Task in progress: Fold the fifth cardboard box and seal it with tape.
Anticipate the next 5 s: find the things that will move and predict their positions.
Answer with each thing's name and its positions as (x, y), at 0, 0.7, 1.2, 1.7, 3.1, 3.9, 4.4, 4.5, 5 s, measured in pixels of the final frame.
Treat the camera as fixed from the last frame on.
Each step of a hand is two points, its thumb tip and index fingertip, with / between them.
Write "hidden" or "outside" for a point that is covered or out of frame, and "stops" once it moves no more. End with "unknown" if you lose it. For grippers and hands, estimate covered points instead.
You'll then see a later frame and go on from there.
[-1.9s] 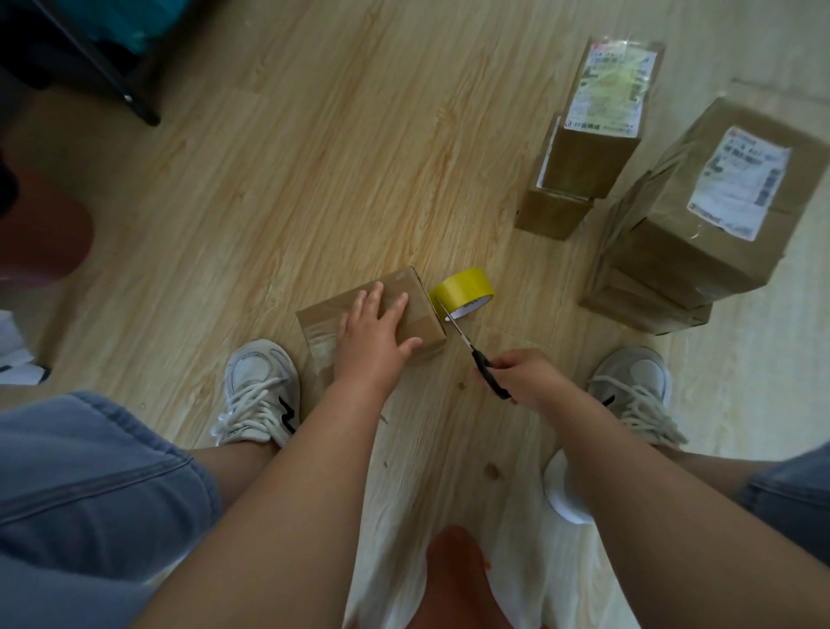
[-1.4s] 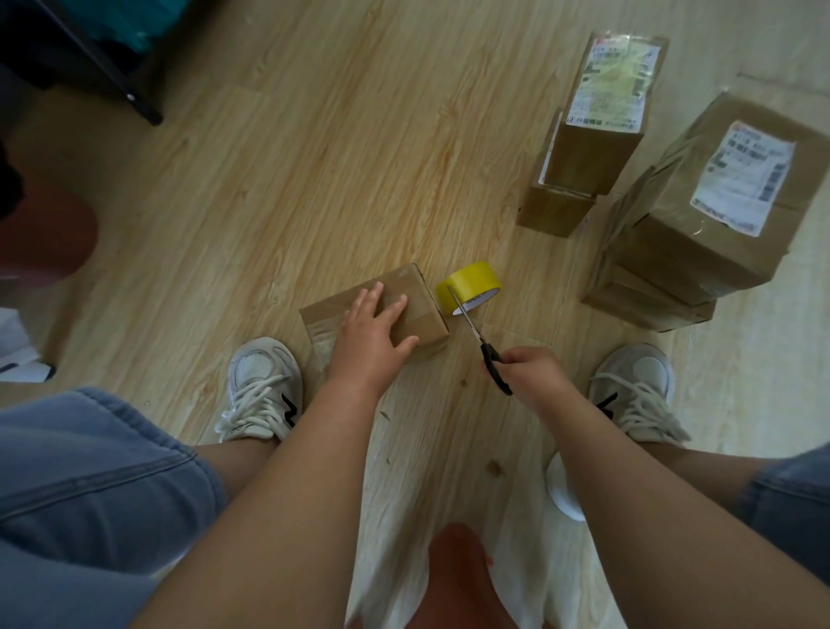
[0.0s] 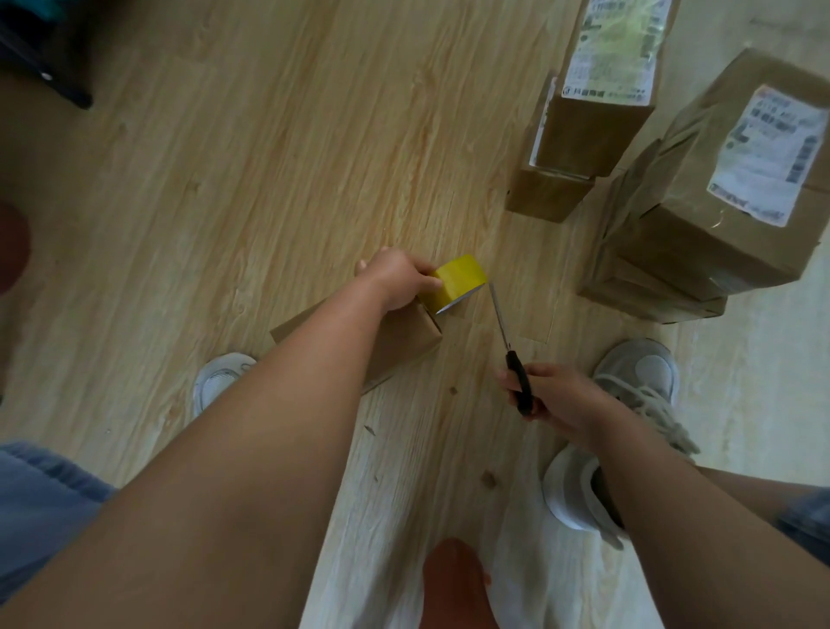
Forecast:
cardboard box with blue-logo label: (370, 340) (370, 340) (370, 340) (370, 340) (364, 356) (400, 384) (395, 373) (382, 373) (378, 355)
yellow tape roll: (455, 283) (448, 264) (452, 260) (449, 241) (506, 285) (517, 357) stops
black-handled scissors: (511, 354) (478, 343) (469, 327) (468, 331) (529, 393) stops
left hand: (441, 283)/(438, 275) (464, 265)/(448, 258) (453, 269)/(445, 259) (448, 248)/(434, 241) (451, 306)/(389, 230) (453, 365)/(380, 245) (397, 328)/(370, 273) (370, 302)/(358, 276) (377, 281)/(377, 286)
right hand: (490, 375)/(500, 391) (461, 358)/(493, 386) (450, 344)/(479, 365) (448, 346)/(484, 370) (520, 297)/(513, 288) (492, 280)/(493, 286) (447, 312)/(463, 289) (430, 318)/(450, 288) (422, 325)/(440, 285)

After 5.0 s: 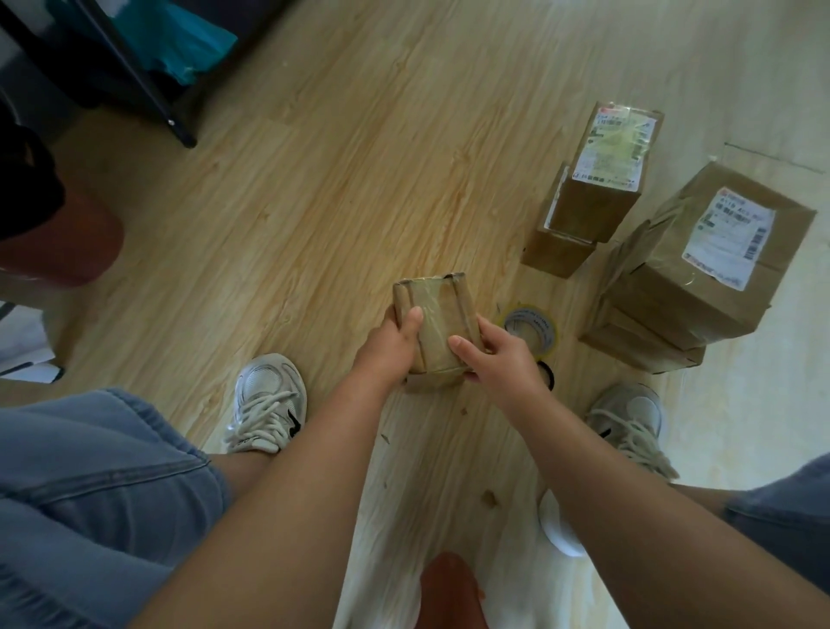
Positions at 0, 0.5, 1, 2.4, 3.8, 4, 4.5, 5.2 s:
cardboard box with blue-logo label: (436, 328) (451, 307) (440, 220) (457, 220) (482, 184) (499, 196) (468, 197) (533, 228)
left hand: (423, 294)/(415, 305) (431, 270)/(434, 247) (408, 211)/(418, 218) (428, 225)/(424, 216) (458, 231)/(447, 193) (457, 232)/(504, 201) (431, 198)/(423, 205) (501, 274)/(449, 168)
right hand: (452, 336)/(467, 309) (490, 261)/(473, 287) (507, 246)/(486, 209) (511, 317)/(510, 243) (506, 269)/(543, 183) (468, 301)/(551, 206) (541, 289)/(535, 226) (541, 312)/(541, 243)

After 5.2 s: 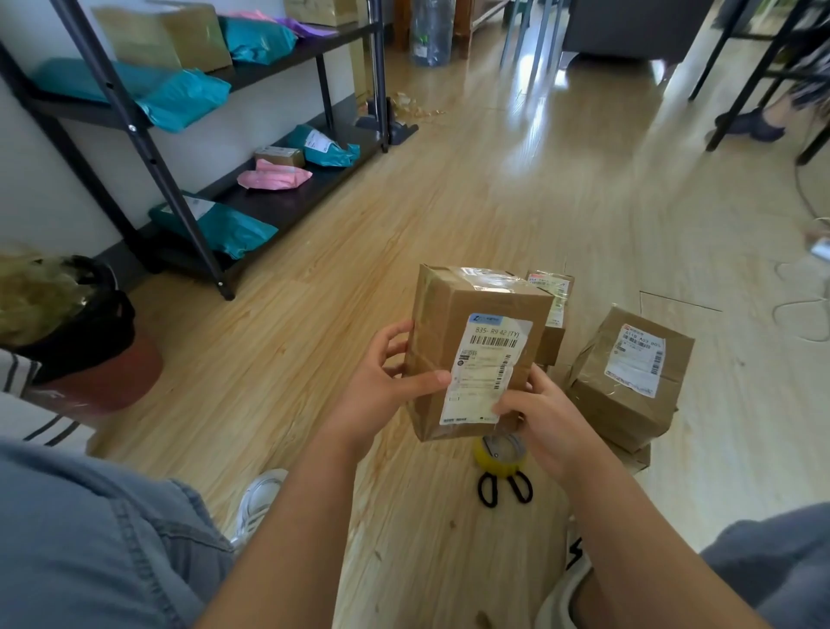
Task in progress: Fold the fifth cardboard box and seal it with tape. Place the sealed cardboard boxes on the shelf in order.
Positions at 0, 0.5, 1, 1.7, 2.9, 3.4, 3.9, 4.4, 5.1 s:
cardboard box with blue-logo label: (475, 353) (480, 349) (452, 349) (441, 356) (441, 229) (437, 243) (398, 115) outside outside
left hand: (453, 379)/(421, 319) (446, 426)/(424, 324) (425, 344)/(394, 339) (385, 347)/(416, 365) (423, 225)/(412, 241) (428, 239)/(429, 243) (371, 78)/(369, 97) outside outside
right hand: (491, 410)/(486, 363) (498, 416)/(496, 360) (480, 378)/(480, 360) (481, 358)/(470, 362) (475, 239)/(462, 248) (470, 246)/(454, 246) (442, 103)/(445, 138) outside outside

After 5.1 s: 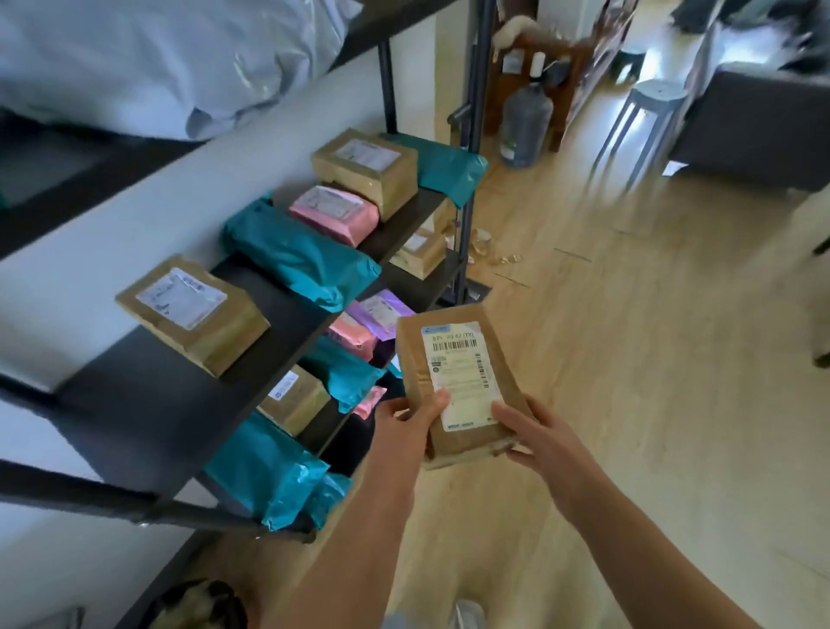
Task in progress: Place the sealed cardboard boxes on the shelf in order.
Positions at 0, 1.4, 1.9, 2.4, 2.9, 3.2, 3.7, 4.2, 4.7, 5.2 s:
cardboard box with blue-logo label: (459, 383) outside outside outside outside stops
left hand: (447, 391)/(421, 394) outside outside outside outside (430, 136)/(410, 118) (725, 587)/(685, 587) outside outside outside
right hand: (489, 400)/(493, 384) outside outside outside outside (406, 74)/(384, 56) (603, 492)/(586, 512) outside outside outside

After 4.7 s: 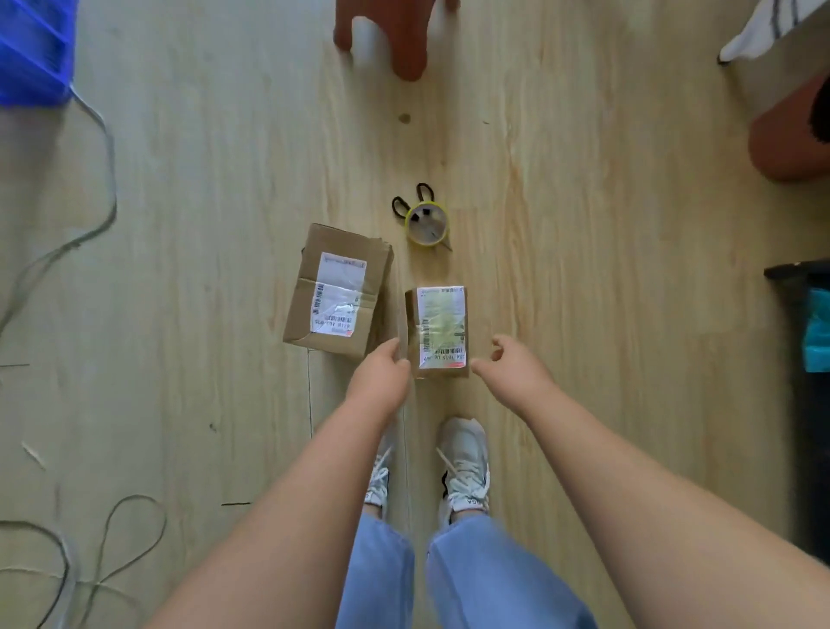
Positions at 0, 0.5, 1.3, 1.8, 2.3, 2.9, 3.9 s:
left hand: (400, 360)/(395, 336) (430, 344)/(427, 363) unknown
right hand: (473, 359)/(493, 335) (444, 353)/(449, 345) unknown

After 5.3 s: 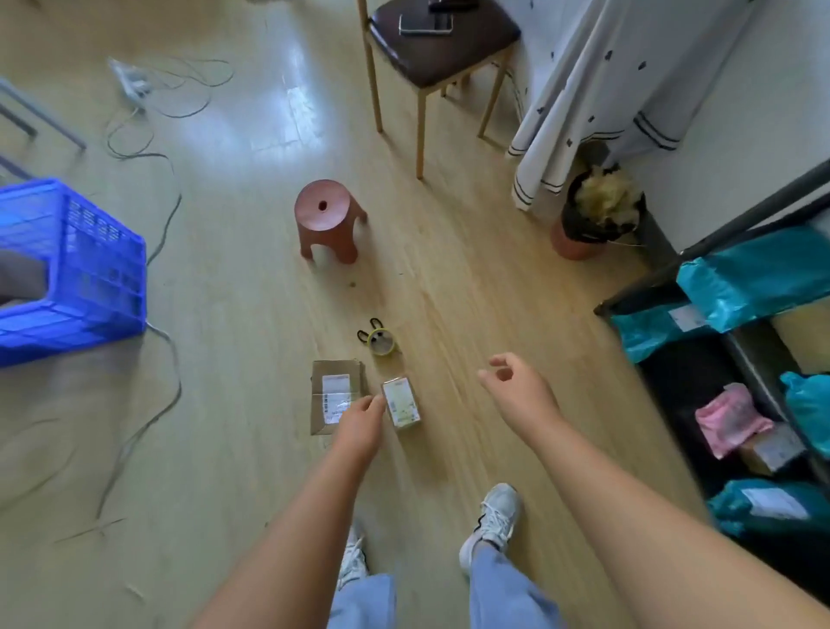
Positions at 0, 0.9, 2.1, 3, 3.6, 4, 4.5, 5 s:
large cardboard box with red-logo label: (336, 396) (328, 403) (472, 416) outside outside outside outside outside
left hand: (386, 400)/(390, 420) (313, 425)/(315, 420) (425, 418)/(428, 408) (781, 618)/(716, 523) outside outside outside outside
right hand: (480, 369)/(487, 362) (345, 416)/(367, 414) (515, 418)/(560, 414) outside/(785, 616) outside outside outside outside

